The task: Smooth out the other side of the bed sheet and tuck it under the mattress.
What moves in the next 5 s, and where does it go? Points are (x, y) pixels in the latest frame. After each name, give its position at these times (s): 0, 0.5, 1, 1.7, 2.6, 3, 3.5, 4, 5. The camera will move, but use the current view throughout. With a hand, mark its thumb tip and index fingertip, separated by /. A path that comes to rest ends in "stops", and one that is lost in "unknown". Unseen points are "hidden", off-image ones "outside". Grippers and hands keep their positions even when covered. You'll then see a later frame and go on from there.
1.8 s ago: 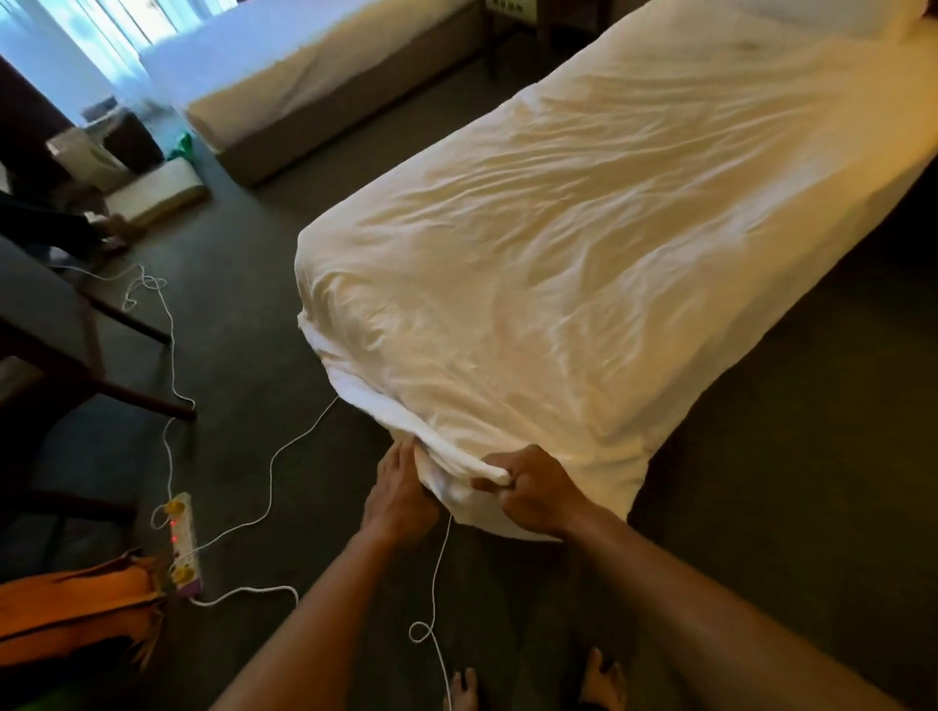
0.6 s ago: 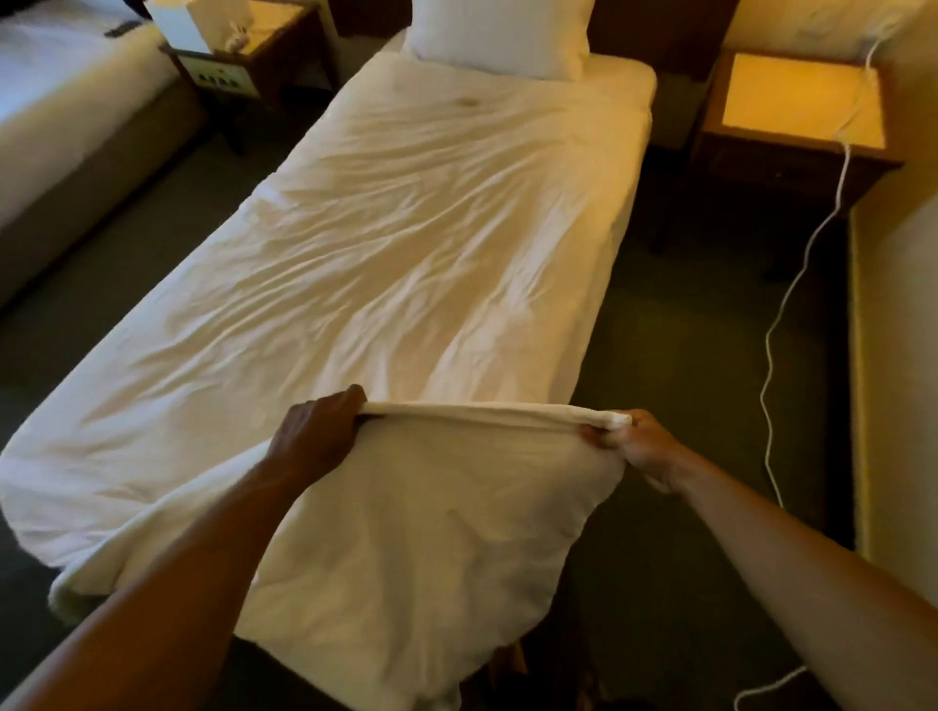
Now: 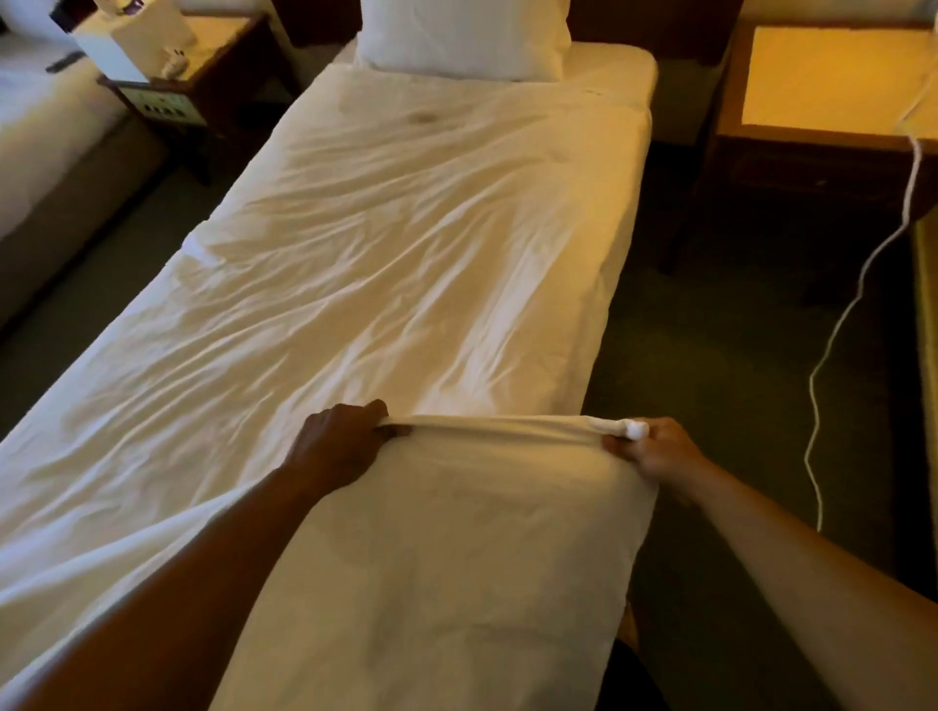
white top bed sheet: (396, 367) (437, 351) (430, 365) (350, 365) (350, 365) (350, 365) (350, 365) outside outside
left hand: (396, 417)/(383, 419) (448, 378)/(428, 389) (453, 391)/(432, 397) (312, 481)/(271, 472) outside outside outside outside outside
right hand: (598, 435)/(592, 420) (576, 396)/(577, 391) (562, 400)/(573, 394) (427, 419)/(393, 380) outside outside outside outside outside

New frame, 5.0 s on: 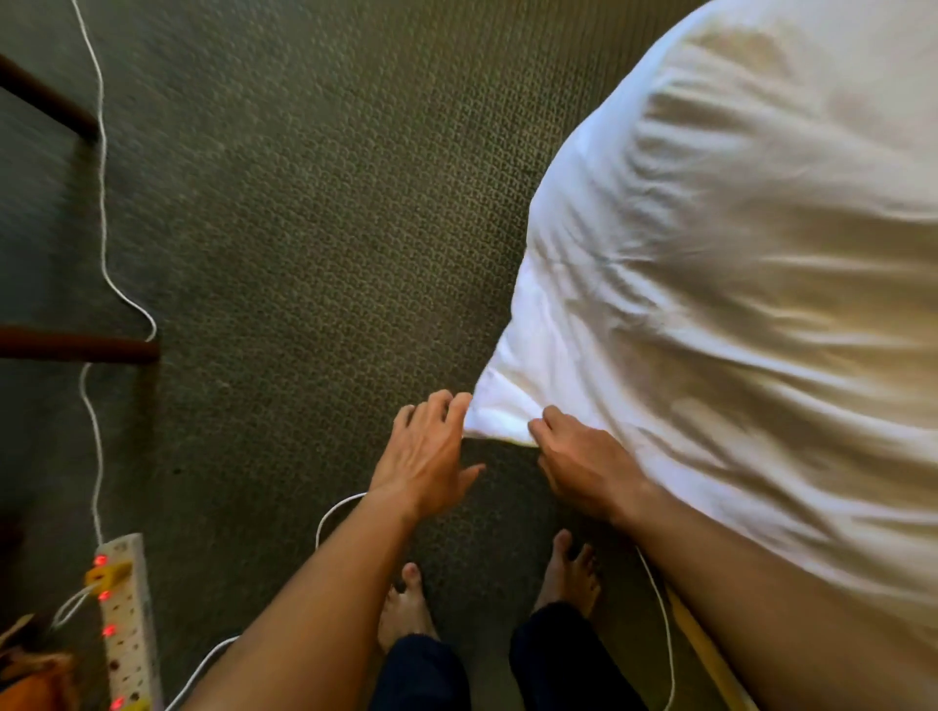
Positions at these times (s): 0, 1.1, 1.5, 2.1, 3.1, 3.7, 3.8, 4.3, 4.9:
white top bed sheet: (747, 323) outside outside outside outside outside outside outside outside
left hand: (483, 460)/(467, 386) outside unknown
right hand: (545, 445)/(540, 438) outside unknown

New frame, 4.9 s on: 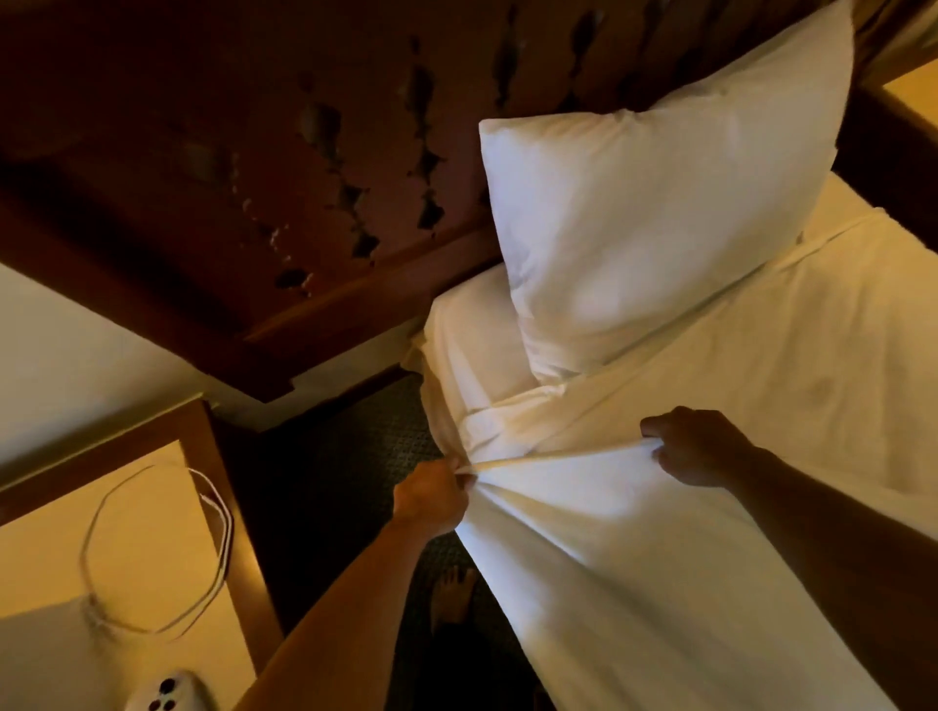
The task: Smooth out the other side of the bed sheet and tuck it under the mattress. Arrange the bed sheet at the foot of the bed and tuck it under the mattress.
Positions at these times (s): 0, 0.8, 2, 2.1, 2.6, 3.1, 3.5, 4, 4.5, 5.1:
white top bed sheet: (689, 513) (586, 472) outside stops
left hand: (464, 468)/(458, 473) (458, 427)/(455, 428) (570, 391)/(594, 343) (647, 407)/(677, 358) outside unknown
right hand: (652, 437)/(641, 428) (558, 394)/(551, 386) (771, 504)/(772, 460) (879, 581)/(885, 530) outside unknown

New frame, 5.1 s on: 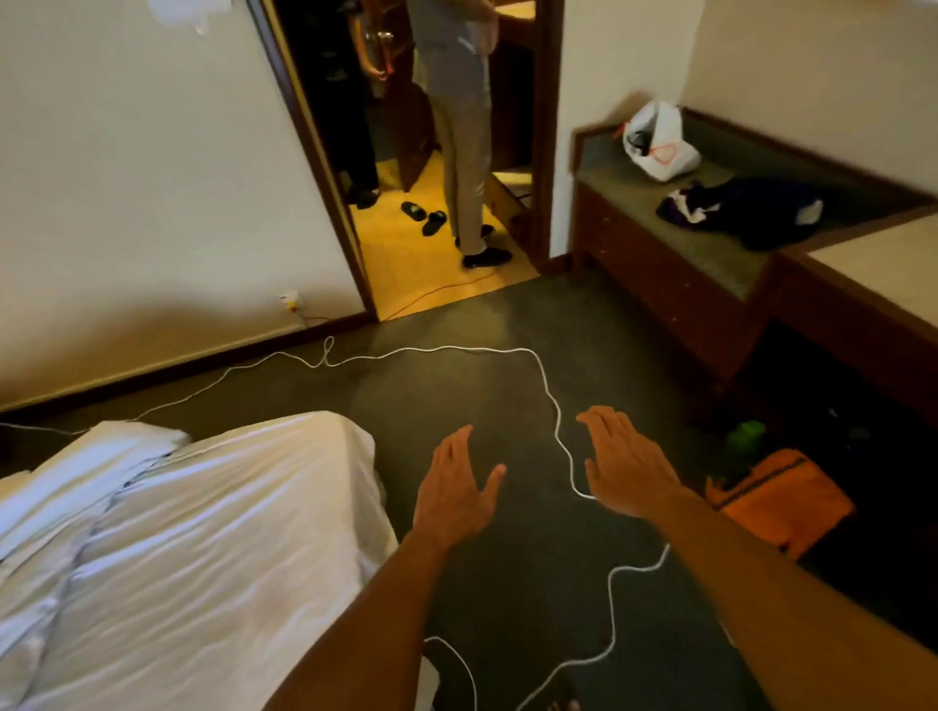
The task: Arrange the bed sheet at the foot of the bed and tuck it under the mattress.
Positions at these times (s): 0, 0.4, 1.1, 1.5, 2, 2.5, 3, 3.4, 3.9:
white top bed sheet: (51, 513) (51, 513) (51, 513) (51, 513) (51, 513) (51, 513) (51, 513) outside outside
left hand: (503, 460)/(466, 420) (443, 340)/(409, 322) (317, 264)/(283, 266) (222, 263)/(189, 271) (106, 276)/(75, 296) (7, 344)/outside outside outside outside
right hand: (586, 454)/(581, 409) (502, 319)/(493, 289) (351, 235)/(333, 222) (249, 233)/(227, 227) (115, 247)/(88, 247) (1, 321)/outside outside outside outside

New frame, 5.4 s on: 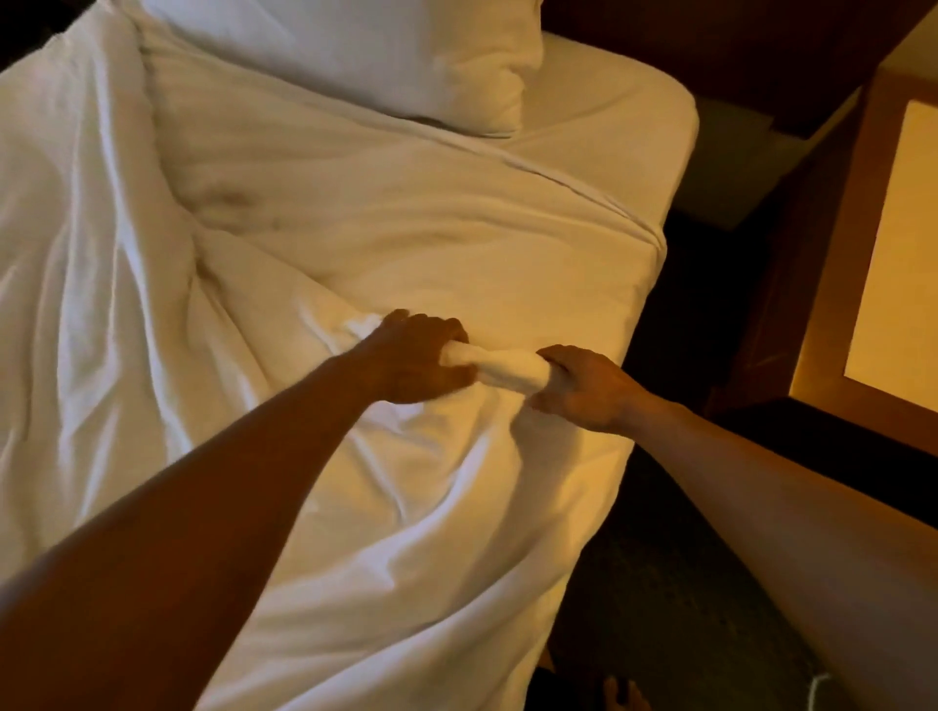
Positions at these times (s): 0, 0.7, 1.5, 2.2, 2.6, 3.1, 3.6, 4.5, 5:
white top bed sheet: (308, 381) (334, 371) (337, 287) (349, 280) (354, 288) (354, 305) (283, 409) stops
left hand: (479, 370)/(468, 344) (431, 327)/(423, 320) (593, 165)/(590, 155) (625, 157)/(625, 151) (617, 174)/(611, 171) (599, 211)/(607, 186) (560, 225)/(540, 199) outside outside
right hand: (525, 398)/(533, 355) (572, 381)/(571, 376) (723, 269)/(739, 267) (730, 274)/(737, 267) (692, 279)/(690, 282) (675, 253)/(661, 241) (680, 250)/(668, 229) outside outside

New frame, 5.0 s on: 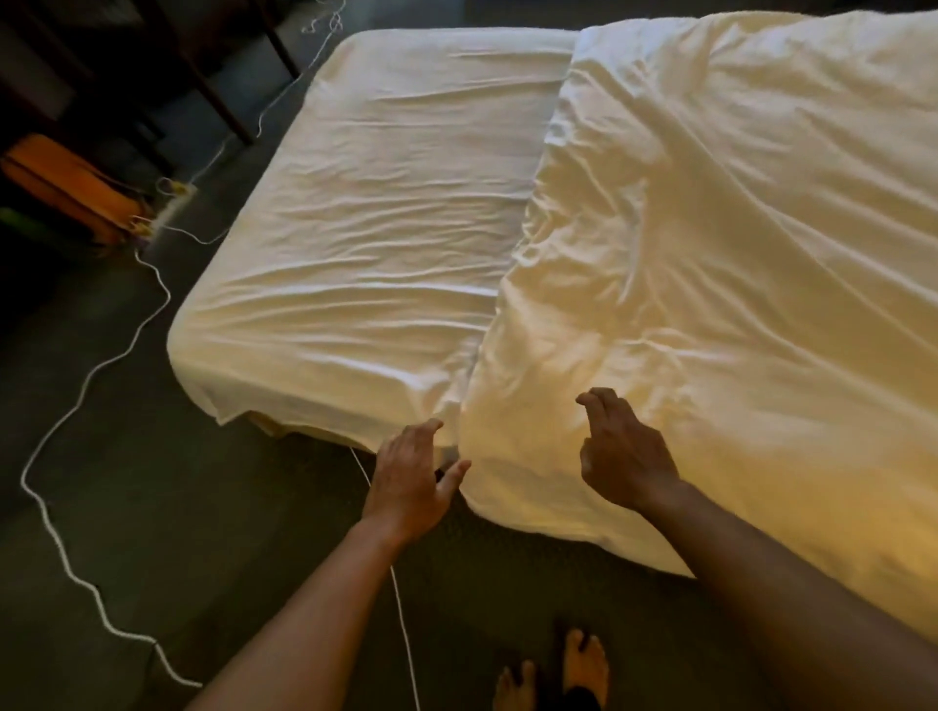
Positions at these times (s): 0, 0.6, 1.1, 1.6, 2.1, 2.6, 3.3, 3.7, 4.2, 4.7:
white top bed sheet: (718, 293) (718, 293) (650, 393) (661, 417) (703, 402) (759, 397) outside outside outside outside
left hand: (467, 461)/(442, 418) (469, 472)/(458, 450) (475, 474)/(478, 464) (492, 495)/(493, 495) (465, 473)/(478, 458) (510, 413)/(543, 410) (885, 400)/(886, 412) outside outside outside
right hand: (587, 440)/(580, 393) (539, 461)/(542, 431) (514, 504)/(532, 464) (446, 528)/(511, 555) (509, 583)/(526, 574) (576, 597)/(581, 576) (936, 673)/(916, 686) outside outside outside

